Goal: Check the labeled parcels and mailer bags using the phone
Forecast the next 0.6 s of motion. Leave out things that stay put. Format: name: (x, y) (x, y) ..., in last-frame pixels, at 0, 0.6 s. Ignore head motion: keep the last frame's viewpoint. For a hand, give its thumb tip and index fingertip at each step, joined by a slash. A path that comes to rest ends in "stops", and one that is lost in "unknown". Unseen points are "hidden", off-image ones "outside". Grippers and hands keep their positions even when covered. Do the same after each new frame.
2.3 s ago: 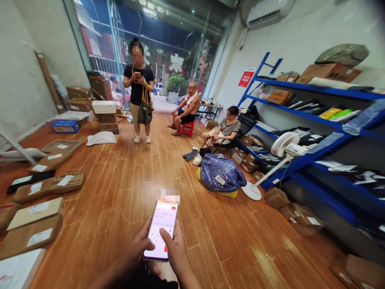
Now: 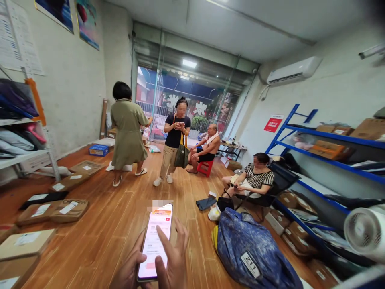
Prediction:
smartphone with lit screen: (155, 242) (149, 228)
left hand: (149, 252)/(147, 226) (141, 225)/(147, 219)
right hand: (157, 261)/(160, 229) (168, 263)/(169, 241)

